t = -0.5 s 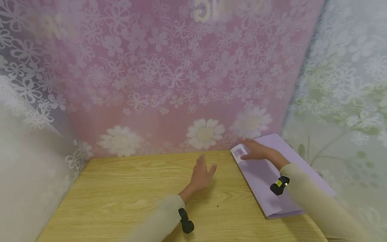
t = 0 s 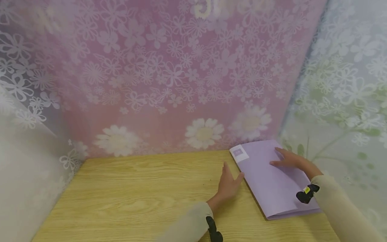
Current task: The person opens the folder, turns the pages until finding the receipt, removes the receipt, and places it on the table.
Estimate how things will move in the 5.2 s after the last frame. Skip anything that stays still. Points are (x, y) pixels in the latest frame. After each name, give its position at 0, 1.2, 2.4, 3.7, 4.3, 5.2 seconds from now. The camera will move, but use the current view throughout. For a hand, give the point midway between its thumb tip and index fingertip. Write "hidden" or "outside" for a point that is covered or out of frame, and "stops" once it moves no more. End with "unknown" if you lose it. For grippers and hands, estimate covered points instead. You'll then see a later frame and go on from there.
purple folder: (276, 179) (264, 184) (191, 184) (190, 186) (190, 186) (187, 181)
left hand: (237, 166) (238, 174) (170, 175) (183, 191) (196, 206) (207, 192)
right hand: (277, 156) (278, 163) (216, 172) (222, 183) stops

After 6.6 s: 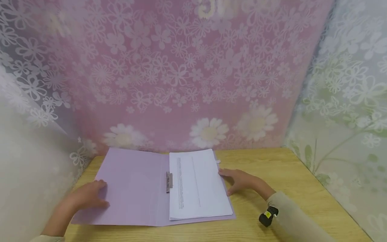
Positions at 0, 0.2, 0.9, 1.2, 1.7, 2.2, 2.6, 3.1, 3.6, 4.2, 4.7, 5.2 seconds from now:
white printed sheet: (197, 185) (197, 185) (197, 185) (197, 185) (197, 185) (197, 185) (197, 185) (197, 184) (196, 183) (194, 182) (189, 181) (183, 178)
left hand: (112, 193) (124, 192) (159, 184) (173, 189) (187, 203) stops
right hand: (227, 182) (226, 182) (226, 182) (226, 181) (223, 175) (218, 157) (215, 154) (214, 153) (214, 150) (206, 165) (197, 172) (191, 175)

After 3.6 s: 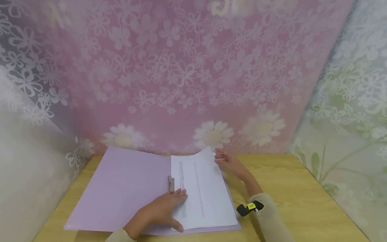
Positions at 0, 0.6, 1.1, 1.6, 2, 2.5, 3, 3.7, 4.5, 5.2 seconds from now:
white printed sheet: (200, 190) (198, 189) (193, 188) (186, 184) (175, 182) (161, 187) (154, 192) stops
white printed sheet: hidden (216, 196) (216, 196) (216, 196) (216, 196) (216, 196) (216, 196) (216, 196) (216, 196) (209, 188)
left hand: (190, 212) (190, 212) (190, 211) (176, 170) (170, 163) (160, 175) (155, 185) (162, 190) (162, 191) unknown
right hand: (219, 155) (211, 171) (201, 178) (195, 181) (189, 182) (180, 189) (177, 194) (179, 191) (218, 157) (218, 160)

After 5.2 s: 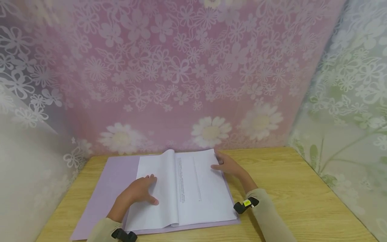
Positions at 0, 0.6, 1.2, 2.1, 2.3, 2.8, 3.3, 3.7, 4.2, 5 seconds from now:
white printed sheet: (155, 192) (155, 192) (155, 192) (155, 192) (155, 192) (155, 192) (155, 192) (155, 192) (152, 191) (139, 206)
white printed sheet: (202, 187) (202, 186) (200, 185) (194, 185) (193, 185) (190, 185) (185, 186) (184, 187) (180, 186) (166, 185)
right hand: (217, 156) (216, 153) (217, 159) (201, 173) (200, 175) (196, 179) (194, 181) (193, 180) (190, 180) (184, 181)

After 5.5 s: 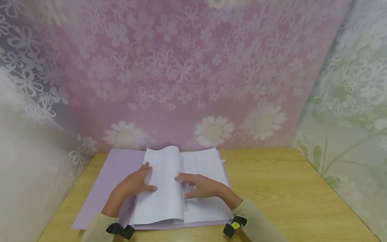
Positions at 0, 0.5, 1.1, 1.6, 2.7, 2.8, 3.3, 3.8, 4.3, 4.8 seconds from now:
left hand: (158, 178) (162, 183) (166, 187) stops
right hand: (183, 188) (182, 192) (188, 179) (212, 155) (219, 158) (219, 157) (220, 153) (220, 161) (213, 168) (204, 172)

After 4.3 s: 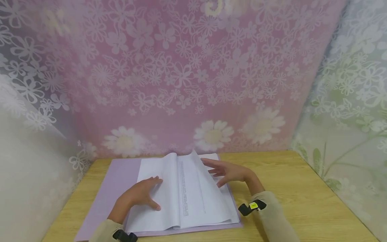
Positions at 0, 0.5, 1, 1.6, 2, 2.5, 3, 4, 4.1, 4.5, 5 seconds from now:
white printed sheet: (157, 194) (157, 194) (157, 194) (156, 191) (154, 192) (139, 213) (139, 213) hidden hidden hidden hidden
white printed sheet: (200, 189) (197, 185) (189, 186) (183, 188) (182, 187) (171, 185) (166, 187) (156, 193) stops
left hand: (165, 194) (165, 193) (165, 193) (171, 173) (178, 174) (173, 173) (165, 179) (165, 189) stops
right hand: (212, 172) (204, 176) (197, 180) (195, 184) (194, 184) (192, 185) (189, 189) (183, 196) (182, 196) (190, 181) (213, 160)

